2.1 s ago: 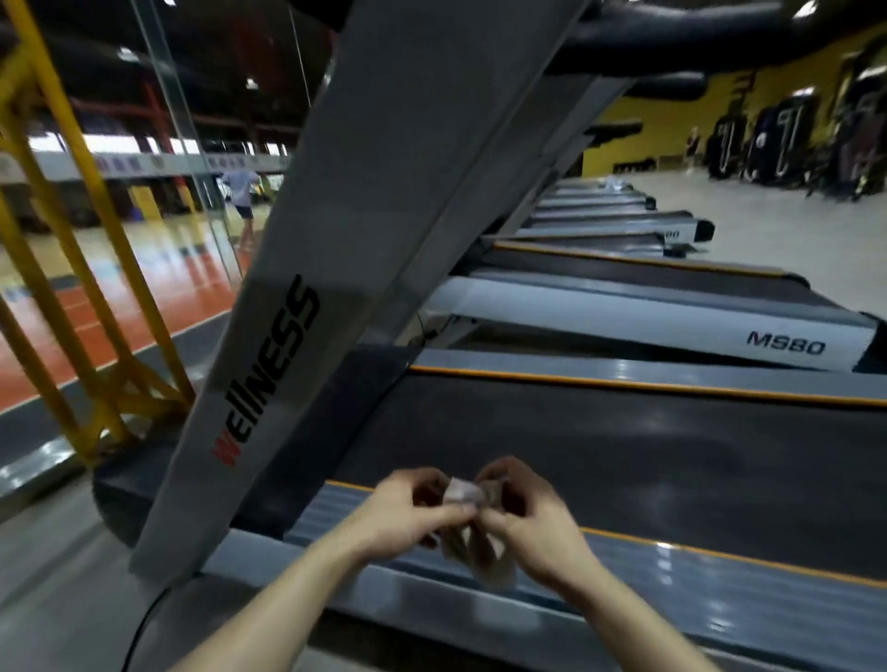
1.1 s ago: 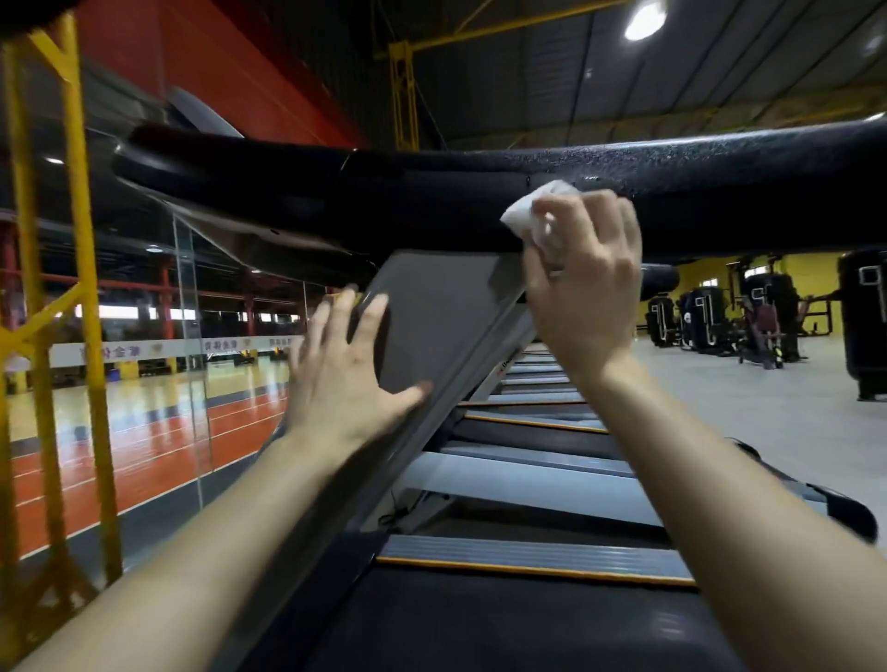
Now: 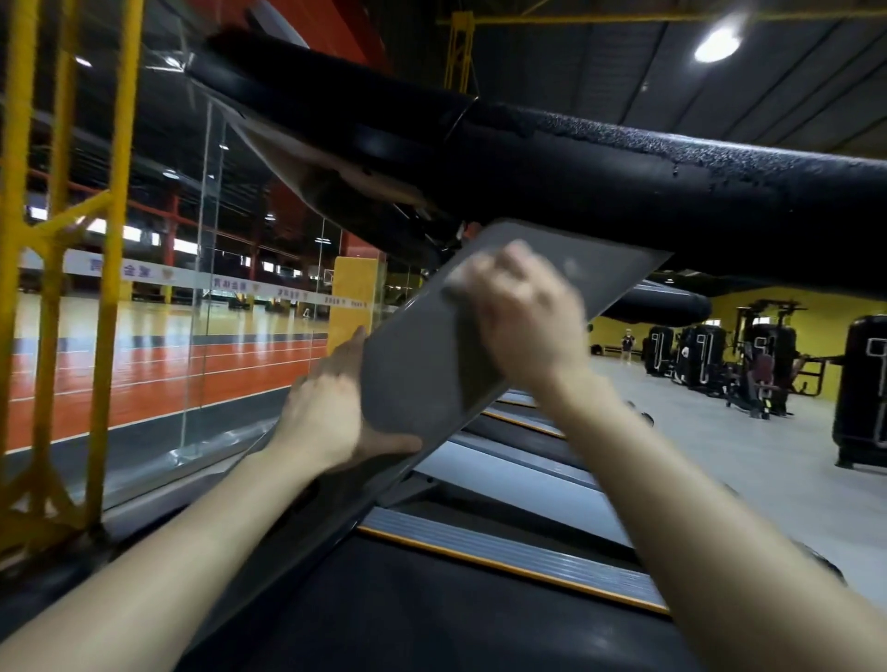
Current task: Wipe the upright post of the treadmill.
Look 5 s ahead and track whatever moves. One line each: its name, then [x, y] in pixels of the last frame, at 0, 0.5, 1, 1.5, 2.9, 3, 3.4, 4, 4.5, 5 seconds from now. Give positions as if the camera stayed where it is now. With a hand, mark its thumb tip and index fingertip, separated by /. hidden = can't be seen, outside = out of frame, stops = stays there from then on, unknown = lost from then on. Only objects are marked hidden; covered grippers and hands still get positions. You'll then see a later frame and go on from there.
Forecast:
white wet wipe: [468, 274] [477, 237] [427, 371] [410, 391] [518, 319] [504, 329] [571, 297] [483, 373] [622, 283] [620, 273]
left hand: [434, 446]/[378, 325] [410, 456]/[371, 323] [407, 452]/[367, 324] [398, 455]/[368, 324] [337, 511]/[305, 394] [339, 512]/[304, 394] [335, 516]/[296, 394] [484, 420]/[451, 276] [483, 420]/[457, 276] [479, 421]/[457, 280]
right hand: [491, 284]/[482, 269] [477, 277]/[466, 257] [455, 376]/[442, 365] [437, 397]/[426, 379] [534, 345]/[522, 313] [503, 368]/[495, 341] [573, 350]/[564, 303] [527, 383]/[501, 361] [629, 303]/[635, 272] [615, 297]/[621, 279]

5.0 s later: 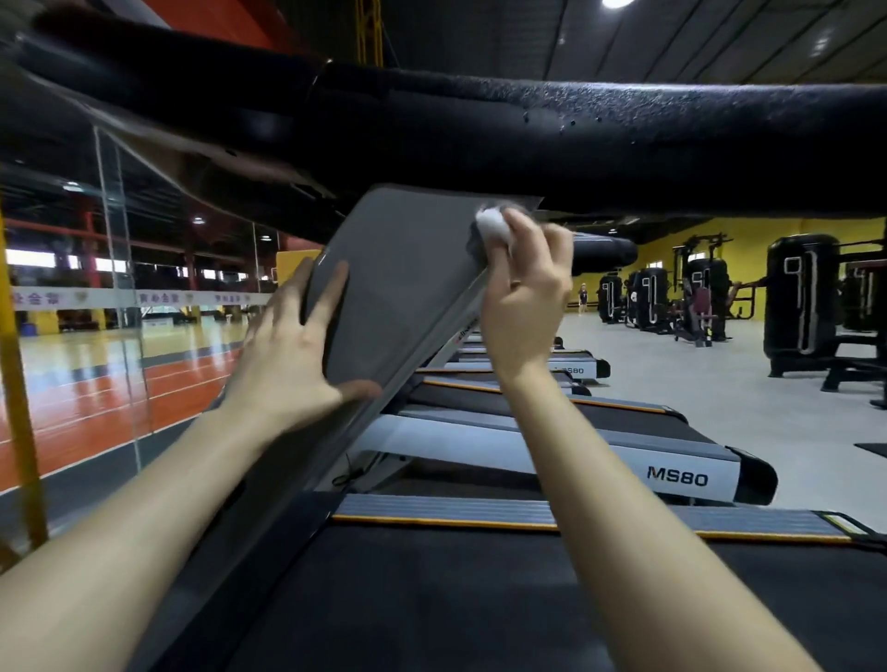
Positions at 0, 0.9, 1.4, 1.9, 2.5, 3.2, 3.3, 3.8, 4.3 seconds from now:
white wet wipe: [492, 224] [281, 318] [243, 376] [210, 427] [182, 469] [152, 555] [181, 466] [152, 458] [163, 555]
left hand: [387, 390]/[338, 255] [247, 536]/[179, 435] unknown
right hand: [490, 248]/[494, 230] [294, 355]/[286, 341] unknown

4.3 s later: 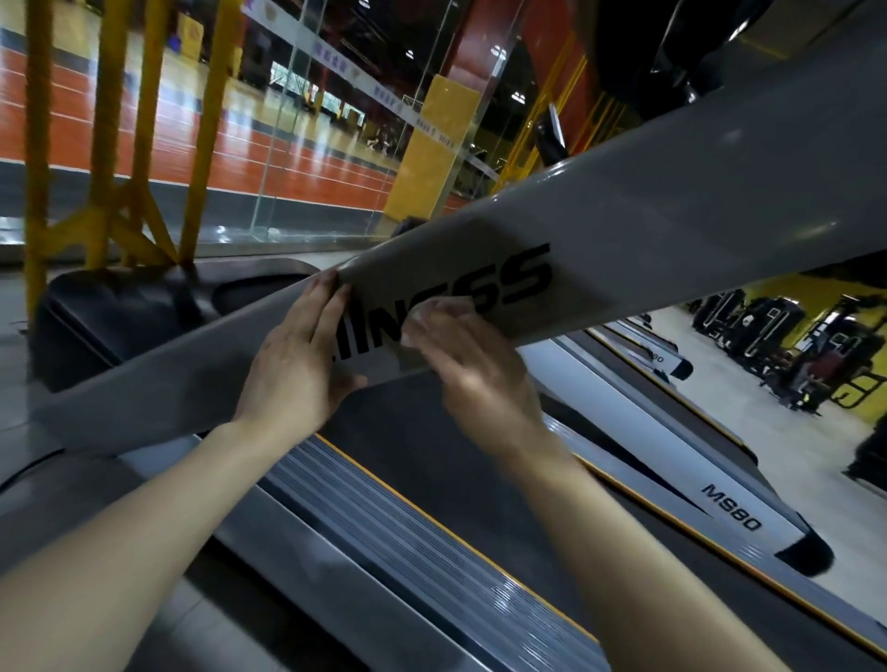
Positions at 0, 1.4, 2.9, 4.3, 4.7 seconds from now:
white wet wipe: [427, 316] [369, 323] [254, 321] [248, 393] [265, 381]
left hand: [363, 379]/[338, 282] [348, 334]/[352, 308] [254, 373]/[236, 320] [280, 470]/[245, 387] [282, 460]/[258, 375]
right hand: [483, 327]/[443, 306] [420, 327]/[404, 291] [315, 360]/[314, 300] [341, 379]/[341, 332] [329, 379]/[332, 337]

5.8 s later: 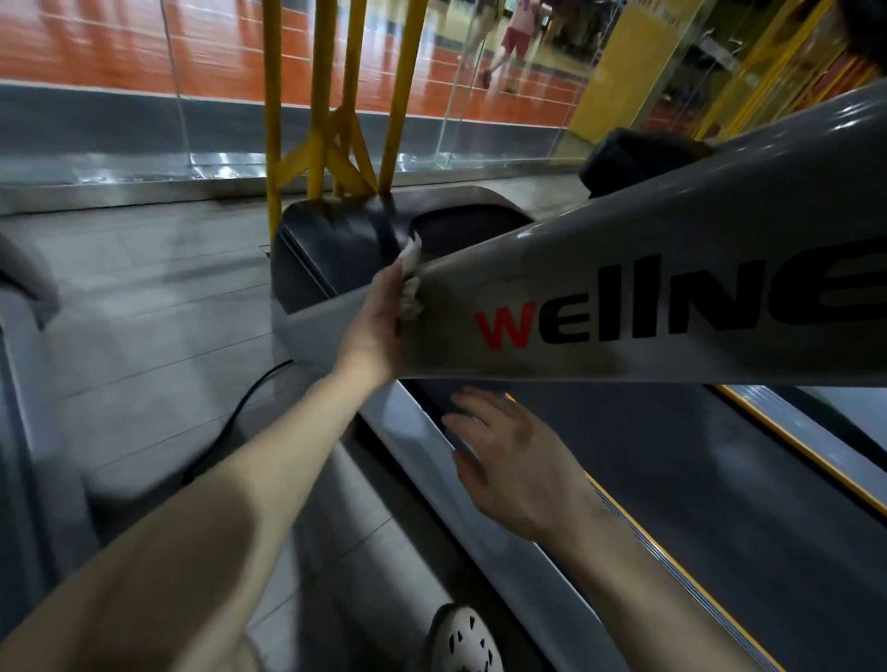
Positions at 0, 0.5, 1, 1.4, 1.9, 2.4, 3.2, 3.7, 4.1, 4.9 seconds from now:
white wet wipe: [410, 277] [436, 268] [418, 268] [407, 268] [375, 281] [415, 302] [393, 330] [346, 319] [362, 340] [312, 322]
left hand: [411, 309]/[408, 254] [415, 302]/[427, 245] [400, 318]/[412, 254] [391, 321]/[391, 258] [391, 325]/[384, 253] [454, 384]/[413, 307] [424, 406]/[389, 327] [381, 381]/[338, 319] [381, 396]/[348, 336] [350, 362]/[308, 320]
right hand: [468, 456]/[461, 434] [506, 257]/[531, 224] [494, 281]/[538, 246] [499, 283]/[541, 245] [502, 283]/[542, 246] [494, 276]/[540, 243] [488, 282]/[524, 244] [387, 291]/[390, 275] [361, 337]/[345, 297] [341, 321]/[353, 301]

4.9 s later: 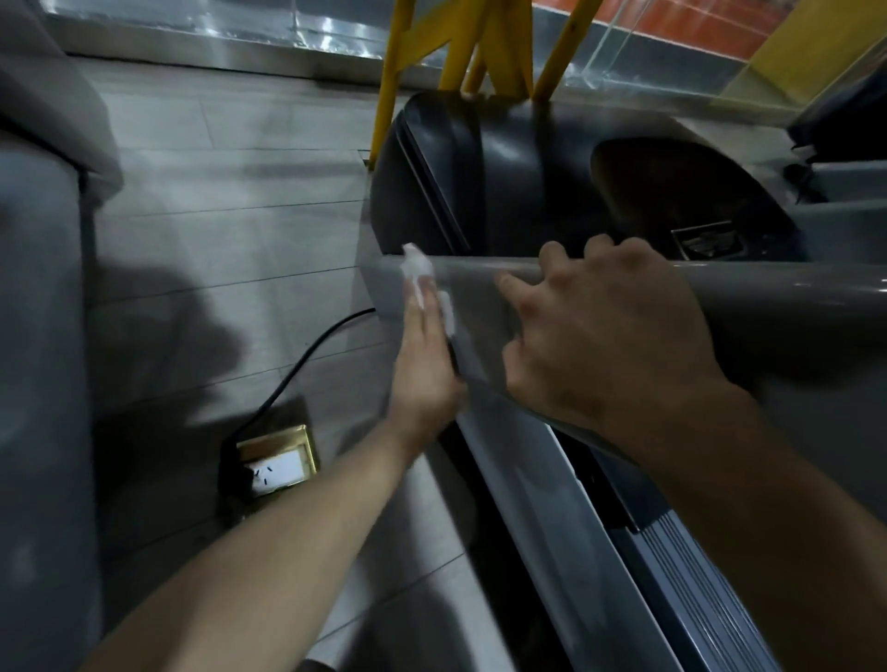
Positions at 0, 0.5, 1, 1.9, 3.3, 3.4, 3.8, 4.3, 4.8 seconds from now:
white wet wipe: [427, 284] [465, 286] [498, 273] [556, 288] [455, 360] [422, 346] [408, 333] [394, 310] [366, 270]
left hand: [466, 352]/[422, 280] [475, 357]/[451, 286] [464, 333]/[504, 247] [493, 340]/[542, 263] [454, 378]/[449, 367] [426, 353]/[427, 344] [411, 350]/[407, 341] [389, 331]/[392, 315] [367, 287]/[368, 271]
right hand: [505, 322]/[522, 280] [508, 325]/[522, 286] [512, 366]/[521, 276] [582, 497]/[558, 462] [508, 400]/[461, 272] [506, 396]/[456, 271] [479, 346]/[440, 266] [449, 322]/[438, 270] [443, 313]/[436, 270]

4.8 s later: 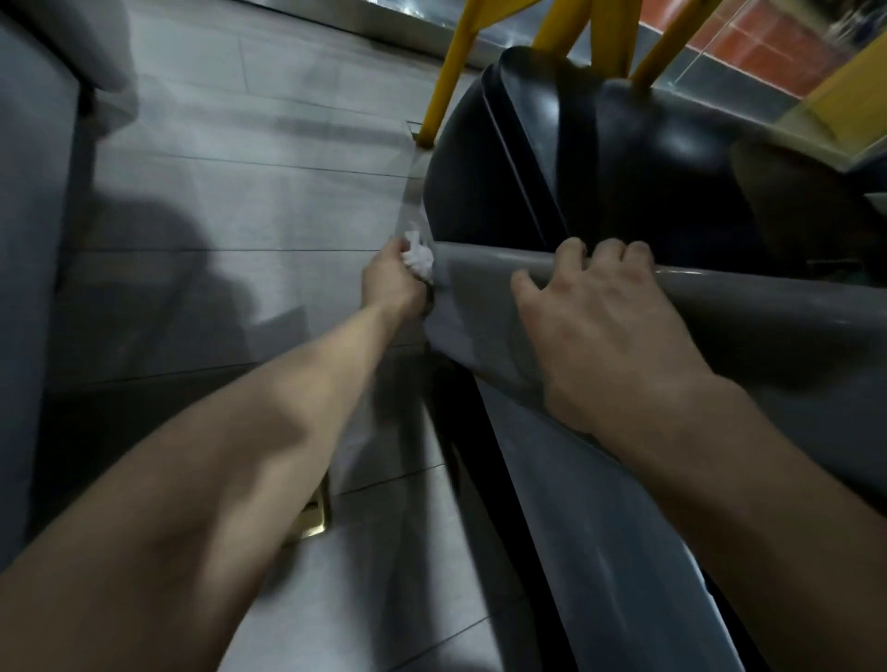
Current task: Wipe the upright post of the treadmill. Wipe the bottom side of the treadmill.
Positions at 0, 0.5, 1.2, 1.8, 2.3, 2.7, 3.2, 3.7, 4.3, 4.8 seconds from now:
white wet wipe: [417, 256] [485, 250] outside outside hidden hidden hidden hidden hidden hidden
left hand: [416, 276]/[418, 258] [467, 282]/[481, 250] [868, 308]/outside unknown
right hand: [546, 329]/[538, 269] [550, 343]/[550, 263] outside unknown

